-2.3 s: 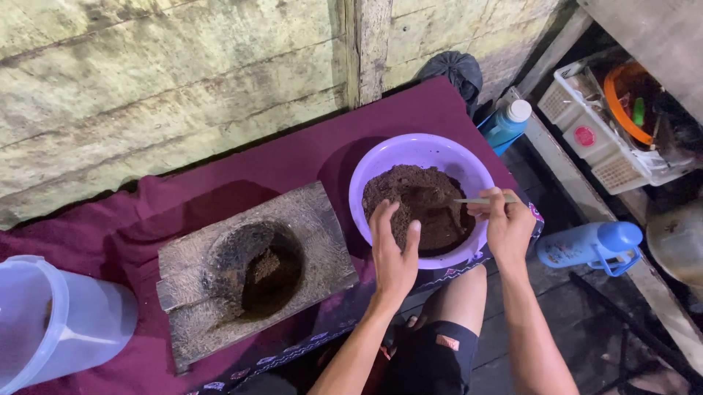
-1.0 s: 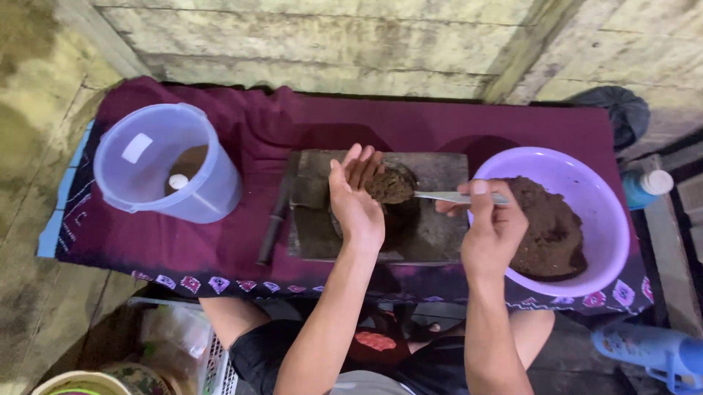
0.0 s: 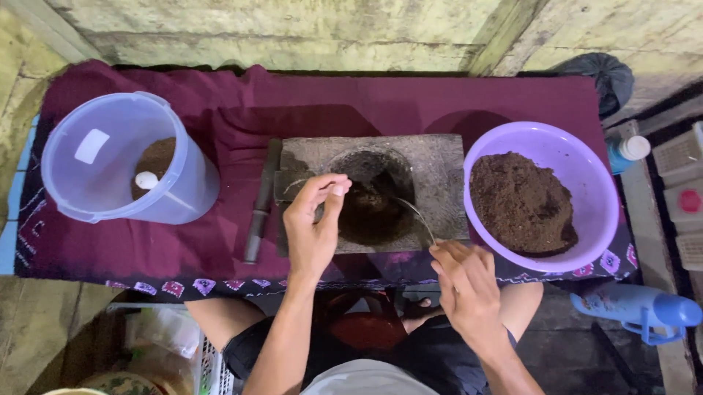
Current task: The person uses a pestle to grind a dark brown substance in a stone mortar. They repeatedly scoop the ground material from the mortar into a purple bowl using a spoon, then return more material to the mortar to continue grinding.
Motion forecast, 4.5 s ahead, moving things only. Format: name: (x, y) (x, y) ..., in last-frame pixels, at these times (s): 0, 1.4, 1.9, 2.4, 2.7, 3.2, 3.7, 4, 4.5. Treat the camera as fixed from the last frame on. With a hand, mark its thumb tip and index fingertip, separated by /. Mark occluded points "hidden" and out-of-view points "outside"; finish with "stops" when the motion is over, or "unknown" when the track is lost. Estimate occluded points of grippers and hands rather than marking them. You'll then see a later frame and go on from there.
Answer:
metal spoon: (411, 207) (425, 208) (428, 206) (434, 205) (417, 210) (396, 210) (374, 206) (367, 198) (373, 184)
left hand: (340, 187)/(346, 180) (316, 200)/(322, 190) (315, 203)/(324, 192) (308, 196)/(320, 192) (308, 199)/(317, 192) (301, 199)/(312, 190) (303, 194)/(314, 188) (306, 194)/(317, 188) (311, 191)/(318, 183)
right hand: (438, 267)/(433, 252) (471, 274)/(464, 260) (482, 273)/(473, 257) (489, 232)/(484, 224) (464, 257)/(456, 257) (425, 244)/(420, 240) (389, 230)/(379, 231) (381, 222)/(374, 224) (385, 195)/(378, 192)

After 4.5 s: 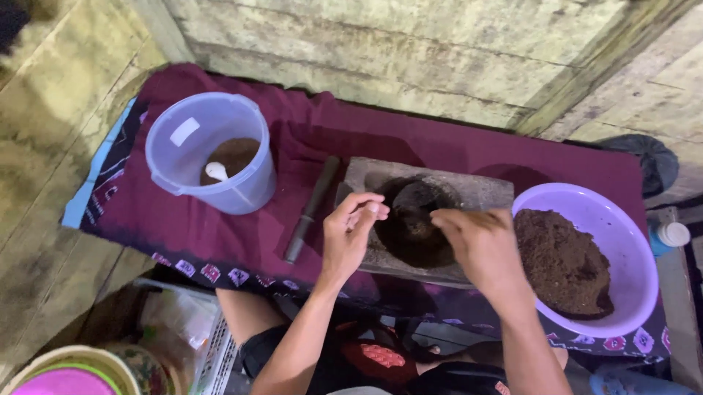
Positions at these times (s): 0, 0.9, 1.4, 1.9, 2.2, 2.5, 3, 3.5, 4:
metal spoon: (428, 211) (412, 215) (417, 213) (423, 215) (430, 217) (439, 222) (434, 221) (444, 225) (437, 219)
dark cylindrical pestle: (312, 208) (318, 200) (311, 189) (320, 167) (323, 157) (304, 154) (339, 233) (416, 227) (395, 223)
left hand: (375, 205)/(382, 199) (311, 246)/(298, 236) (305, 209)/(292, 192) (331, 169)/(323, 166) (332, 154)/(326, 150) (312, 153)/(305, 152) (318, 221)/(306, 214) (445, 237)/(425, 216) (418, 214)/(399, 235)
right hand: (439, 223)/(432, 219) (423, 212)/(419, 216) (431, 209)/(425, 210) (435, 210)/(429, 212) (442, 215)/(436, 217) (453, 217)/(446, 217) (447, 230)/(442, 231) (451, 233)/(450, 237) (444, 228)/(437, 228)

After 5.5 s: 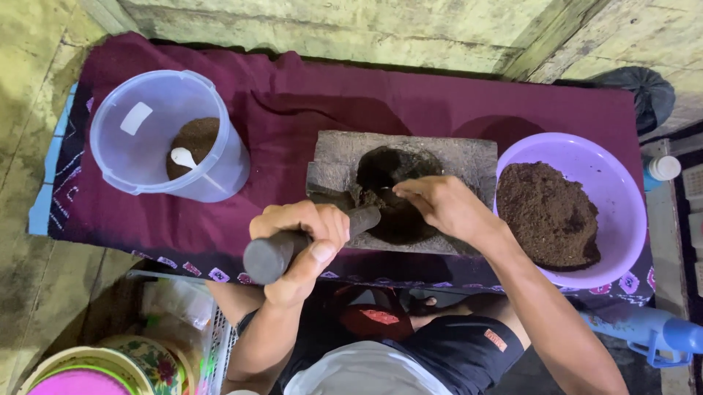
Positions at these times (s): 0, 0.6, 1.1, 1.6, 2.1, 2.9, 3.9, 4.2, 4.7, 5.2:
metal spoon: (393, 190) (414, 198) (412, 183) (416, 186) (403, 208) (439, 184) stops
dark cylindrical pestle: (321, 235) (329, 218) (326, 258) (316, 242) (317, 252) (365, 239) (385, 255) (388, 230) (389, 225) (384, 238)
left hand: (338, 246)/(323, 261) (336, 239)/(326, 244) (332, 283)/(321, 283) (329, 250)/(313, 265) (326, 265)/(312, 278) (398, 236)/(382, 256) (419, 257)/(395, 278) (416, 228)/(399, 243) (416, 224)/(394, 243) (419, 237)/(388, 257)
right hand: (406, 192)/(394, 195) (421, 196)/(424, 208) (422, 187)/(412, 179) (426, 185)/(428, 202) (410, 213)/(404, 216) (449, 193)/(440, 190) (447, 195)/(440, 190) (443, 198)/(441, 194) (447, 199)/(442, 190) (449, 196)/(444, 188)

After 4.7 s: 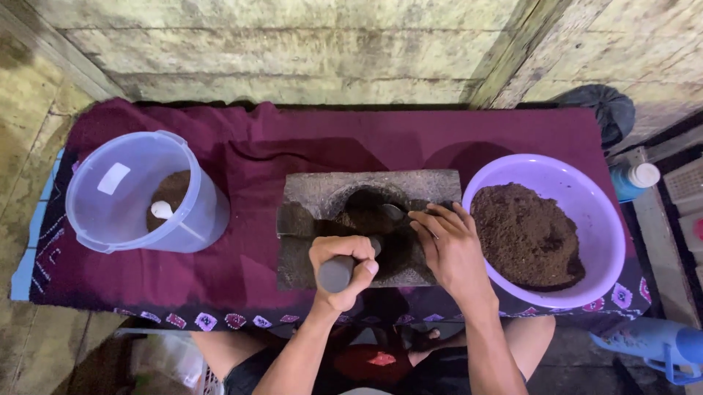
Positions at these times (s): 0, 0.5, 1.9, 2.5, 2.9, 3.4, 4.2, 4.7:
dark cylindrical pestle: (351, 261) (336, 276) (341, 248) (341, 266) (350, 256) (355, 261) (346, 267) (342, 266)
left hand: (377, 258)/(359, 279) (369, 273)/(343, 295) (370, 241)/(349, 263) (377, 258)/(356, 285) (380, 244)/(365, 269) (389, 253)/(367, 272) (377, 266)/(365, 283) (372, 260)/(355, 280)

